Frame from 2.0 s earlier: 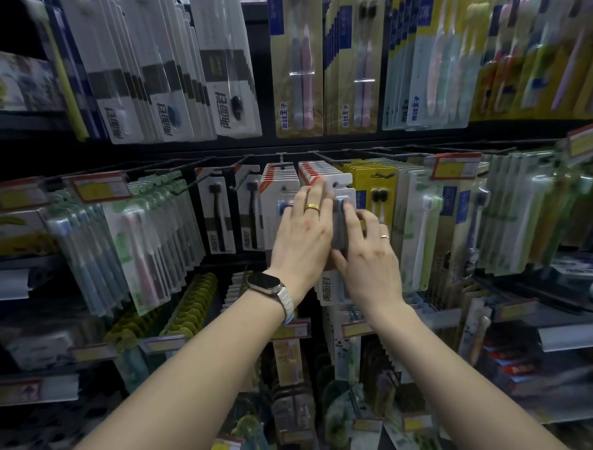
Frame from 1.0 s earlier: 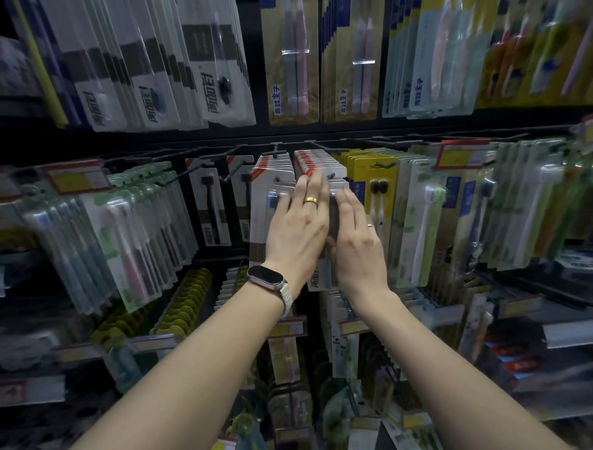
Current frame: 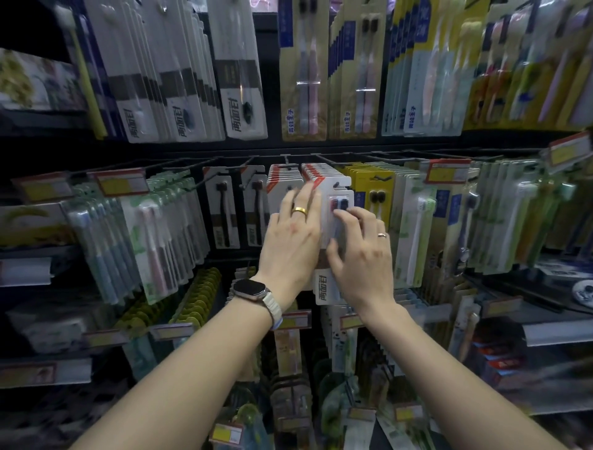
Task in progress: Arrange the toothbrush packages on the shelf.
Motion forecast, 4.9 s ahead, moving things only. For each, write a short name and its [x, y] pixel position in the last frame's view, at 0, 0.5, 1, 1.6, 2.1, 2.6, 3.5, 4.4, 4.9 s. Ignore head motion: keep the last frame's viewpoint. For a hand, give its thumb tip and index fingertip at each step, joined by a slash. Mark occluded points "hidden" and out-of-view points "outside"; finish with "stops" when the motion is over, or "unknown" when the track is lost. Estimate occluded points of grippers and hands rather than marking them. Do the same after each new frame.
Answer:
white toothbrush twin pack with black and white brushes: [221, 208] [221, 208] [221, 208] [221, 205] [212, 223] [196, 251] [295, 258] [289, 235] [289, 234]
left hand: [312, 235]/[313, 190] [221, 232]/[224, 228] [218, 215]/[211, 212] [223, 212]/[208, 209] [205, 228]/[203, 225] [189, 255]/[197, 246] [276, 251]/[288, 244] [281, 243]/[261, 201] [286, 237]/[272, 180]
right hand: [335, 240]/[340, 212] [229, 247]/[233, 228] [218, 222]/[237, 216] [229, 220]/[239, 211] [223, 228]/[226, 226] [213, 252]/[205, 251] [310, 255]/[308, 250] [292, 255]/[309, 215] [295, 237]/[305, 191]

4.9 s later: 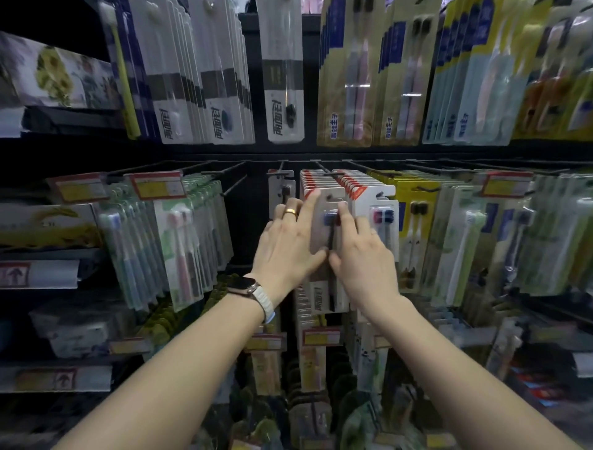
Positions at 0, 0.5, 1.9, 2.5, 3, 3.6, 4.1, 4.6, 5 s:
white toothbrush twin pack with black and white brushes: [282, 195] [282, 195] [282, 195] [282, 195] [282, 195] [273, 211] [265, 238] [282, 276] [315, 285]
left hand: [323, 248]/[313, 187] [317, 242]/[316, 192] [285, 229]/[291, 214] [255, 227]/[264, 228] [262, 223]/[265, 222] [263, 229]/[270, 226] [256, 258]/[266, 252] [265, 294]/[283, 289] [297, 293]/[306, 270]
right hand: [333, 248]/[347, 200] [336, 244]/[343, 203] [296, 234]/[299, 229] [263, 227]/[281, 221] [275, 231]/[297, 222] [279, 238]/[291, 227] [277, 262]/[292, 248] [298, 301]/[313, 279] [321, 311]/[346, 262]

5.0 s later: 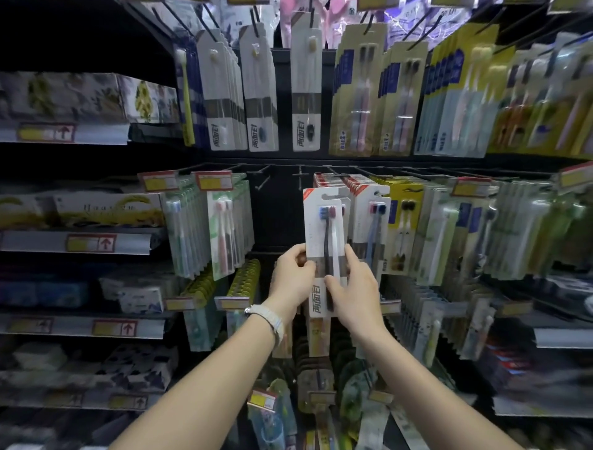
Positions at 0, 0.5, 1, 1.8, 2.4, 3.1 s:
white toothbrush twin pack with black and white brushes: [325, 252] [337, 244] [335, 240] [334, 233] [333, 231] [333, 236]
left hand: [312, 260]/[319, 245] [324, 244]/[333, 231] [330, 229]/[311, 195] [336, 229]/[329, 187] [332, 227]/[328, 186] [343, 239]/[305, 202]
right hand: [329, 272]/[348, 240] [340, 259]/[358, 230] [342, 256]/[358, 234] [343, 238]/[346, 201] [344, 231]/[347, 198] [373, 240]/[406, 218]

